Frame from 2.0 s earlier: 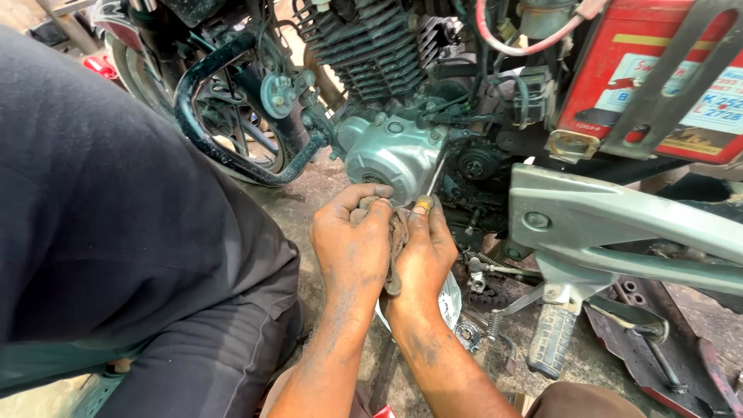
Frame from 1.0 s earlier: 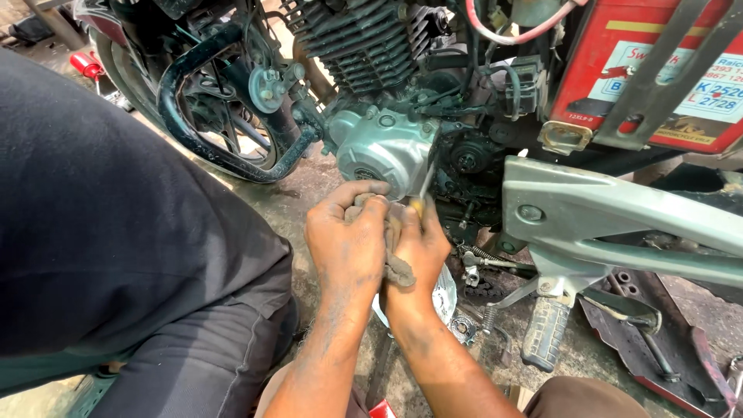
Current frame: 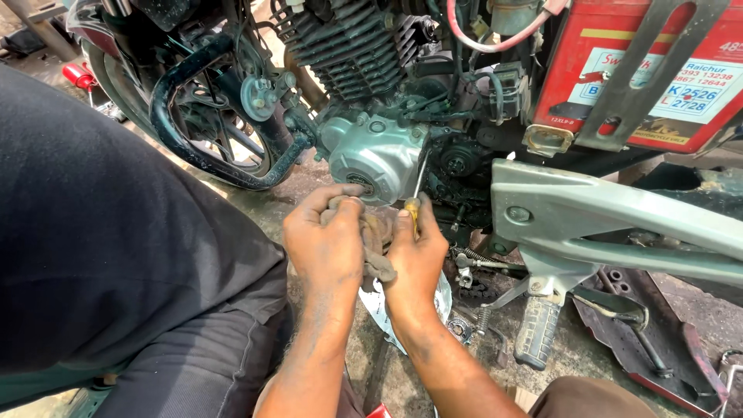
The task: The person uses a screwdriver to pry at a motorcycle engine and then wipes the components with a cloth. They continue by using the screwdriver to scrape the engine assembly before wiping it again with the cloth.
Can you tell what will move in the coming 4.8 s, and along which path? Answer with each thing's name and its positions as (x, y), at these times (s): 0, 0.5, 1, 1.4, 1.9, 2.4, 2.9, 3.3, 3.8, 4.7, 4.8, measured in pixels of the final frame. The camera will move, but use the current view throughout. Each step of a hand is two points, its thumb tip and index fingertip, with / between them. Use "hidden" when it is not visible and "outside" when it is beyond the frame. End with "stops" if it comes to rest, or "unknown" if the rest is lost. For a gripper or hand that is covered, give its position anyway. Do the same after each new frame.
yellow-handled screwdriver: (413, 202) (420, 205) (422, 207) (418, 220) (413, 216) (424, 213) (424, 197) (449, 184) (455, 170) (426, 235) (429, 232)
dirty brown cloth: (371, 238) (365, 234) (369, 237) (373, 239) (370, 234) (373, 232) (389, 237) (395, 244) stops
left hand: (353, 199)/(359, 188) (339, 195)/(346, 183) (345, 199)/(351, 189) (348, 201)/(355, 189) (341, 198)/(347, 186) (351, 197)/(357, 186) (387, 203)/(389, 195) stops
right hand: (407, 213)/(416, 198) (410, 220)/(421, 201) (411, 221)/(419, 200) (407, 225)/(416, 207) (403, 223)/(414, 201) (413, 226)/(427, 201) (418, 207)/(436, 182) (440, 189)/(453, 174) (460, 167)/(476, 155) (437, 235)/(444, 223) (440, 232)/(446, 222)

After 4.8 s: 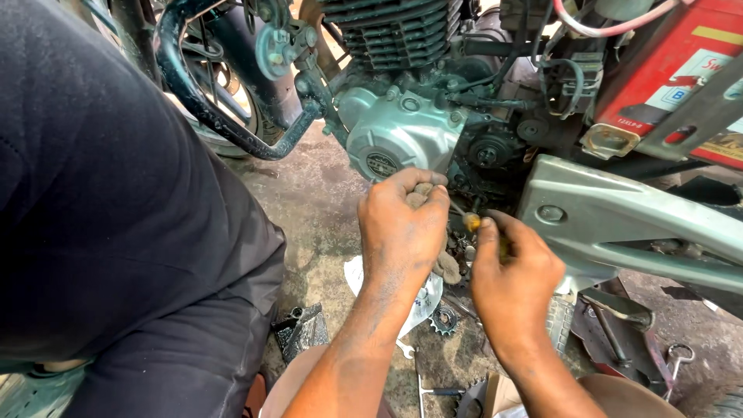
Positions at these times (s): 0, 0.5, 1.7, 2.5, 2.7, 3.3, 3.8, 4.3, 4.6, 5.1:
yellow-handled screwdriver: (471, 221) (489, 205) (505, 229) (496, 235) (499, 230) (480, 229) (492, 235) (491, 236) (488, 228) (490, 236)
dirty brown cloth: (442, 236) (440, 236) (437, 243) (442, 244) (446, 253) (457, 294) (457, 291) (458, 297) (454, 295) (451, 292)
left hand: (437, 190)/(437, 181) (438, 191)/(439, 185) (436, 195)/(439, 188) (443, 195)/(445, 188) (452, 209)/(453, 204) (487, 218)/(482, 242) (498, 217)/(503, 237) (492, 220)/(497, 240) (482, 219)/(487, 235) (482, 222)/(482, 242)
right hand: (487, 223)/(492, 213) (491, 217)/(494, 203) (501, 248)/(511, 223) (484, 250)/(500, 226) (485, 251)/(508, 225) (482, 257)/(494, 228) (488, 253)/(502, 225) (485, 259)/(501, 226) stops

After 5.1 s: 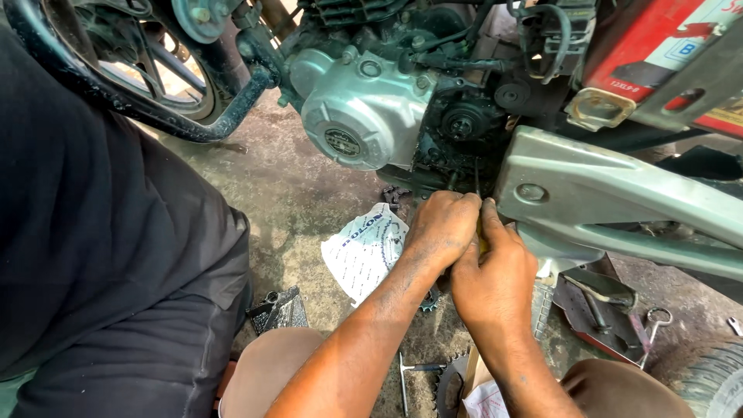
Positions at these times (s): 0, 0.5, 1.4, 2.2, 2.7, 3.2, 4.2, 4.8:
yellow-handled screwdriver: (479, 211) (480, 222) (470, 221) (497, 235) (508, 227) (491, 224) (485, 216) (491, 193)
dirty brown cloth: (439, 272) (436, 269) (436, 275) hidden hidden hidden (416, 202) hidden
left hand: (471, 196)/(473, 218) (470, 207)/(467, 227) (469, 213)/(470, 221) (456, 218)/(457, 220) (454, 221)/(445, 218) (450, 224)/(437, 227) (416, 213)/(411, 207) (421, 214)/(416, 205)
right hand: (469, 236)/(489, 199) (457, 241)/(467, 215) (462, 243)/(482, 206) (490, 265)/(507, 223) (495, 255)/(509, 221) (485, 246)/(498, 211) (481, 233)/(497, 203) (477, 205)/(497, 185)

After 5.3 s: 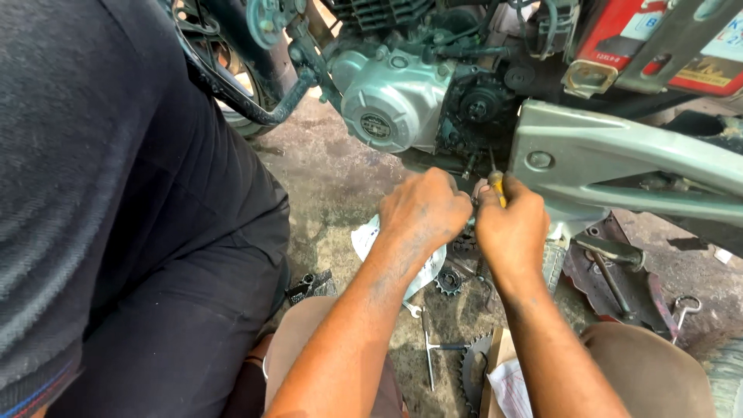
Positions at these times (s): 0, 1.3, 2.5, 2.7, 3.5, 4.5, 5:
yellow-handled screwdriver: (496, 179) (488, 182) (468, 172) (472, 161) (478, 157) (494, 158) (464, 158)
dirty brown cloth: hidden (483, 224) (477, 218) (476, 216) hidden (495, 211) (376, 248)
left hand: (460, 197)/(450, 196) (485, 218)/(478, 207) (463, 182)/(454, 179) (480, 177)/(457, 175) (483, 201)/(469, 192) (485, 225)/(480, 203) (405, 210)/(399, 173)
right hand: (486, 186)/(502, 175) (483, 189)/(473, 179) (476, 169)/(471, 165) (489, 167)/(474, 169) (486, 172)/(473, 174) (503, 167)/(481, 162) (460, 163)/(444, 162)

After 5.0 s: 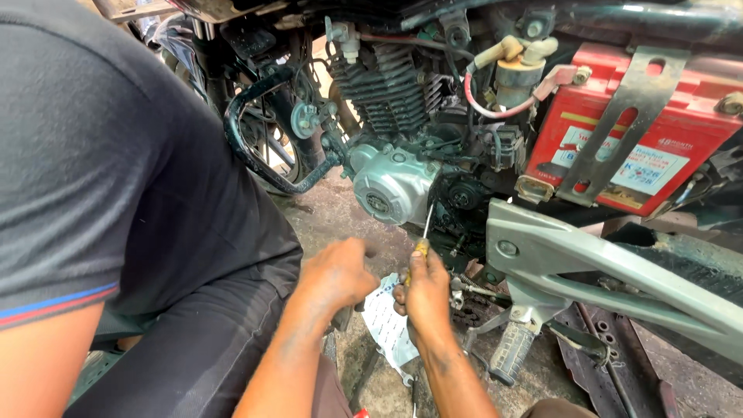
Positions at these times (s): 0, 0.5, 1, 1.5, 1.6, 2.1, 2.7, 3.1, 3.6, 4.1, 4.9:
yellow-handled screwdriver: (423, 245) (417, 249) (420, 250) (420, 253) (416, 244) (419, 237) (413, 249) (415, 255) (416, 258) (417, 261) (419, 268)
dirty brown cloth: (346, 311) (350, 306) (351, 306) (356, 308) (357, 312) (358, 306) (354, 301) (355, 300) (357, 298) (355, 304) (367, 284)
left hand: (370, 283)/(371, 253) (373, 274)/(367, 253) (373, 275)/(364, 255) (378, 277)/(369, 256) (379, 277)/(371, 256) (381, 271)/(372, 252) (376, 270)/(371, 251) (376, 268)/(372, 250) (376, 269)/(370, 252) (377, 270)/(371, 252) (372, 244)/(361, 237)
right hand: (418, 249)/(408, 246) (406, 252)/(401, 246) (409, 252)/(406, 242) (411, 252)/(409, 244) (409, 252)/(406, 244) (408, 247)/(403, 240) (401, 254)/(402, 249) (404, 259)/(402, 260) (405, 259)/(402, 257) (407, 264)/(405, 261) (406, 275)/(405, 272)

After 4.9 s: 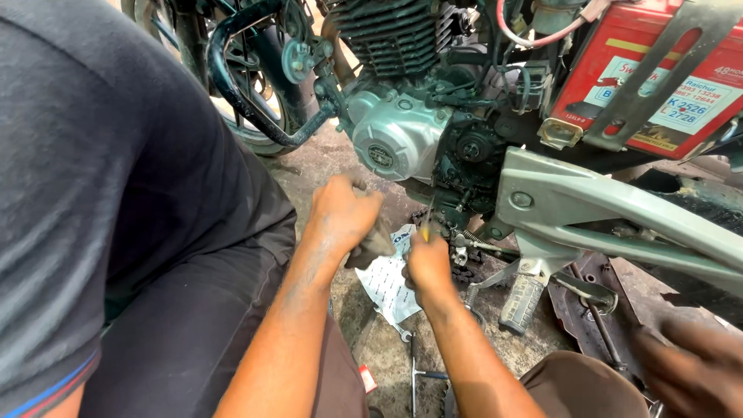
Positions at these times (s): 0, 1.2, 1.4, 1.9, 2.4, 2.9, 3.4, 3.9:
yellow-handled screwdriver: (426, 226) (433, 315) (423, 315) (429, 317) (430, 314) (426, 317) (440, 329) (434, 319)
dirty brown cloth: (371, 242) (400, 374) (419, 361) (421, 335) (420, 325) (422, 331) (428, 325) (427, 327)
white printed plastic packet: (391, 281) (391, 281) (391, 281) (391, 281) (391, 281) (379, 283) (399, 267) (390, 276)
left hand: (378, 196)/(364, 189) (404, 335)/(405, 340) (412, 328)/(416, 336) (399, 308)/(405, 309) (404, 309)/(408, 305) (407, 307)/(402, 300) (415, 298)/(415, 293) (412, 309)/(417, 302)
right hand: (412, 233)/(410, 231) (425, 323)/(431, 309) (419, 321)/(421, 312) (427, 325)/(430, 313) (431, 324)/(434, 310) (430, 341)/(426, 318) (444, 337)/(443, 331) (442, 321)/(434, 321)

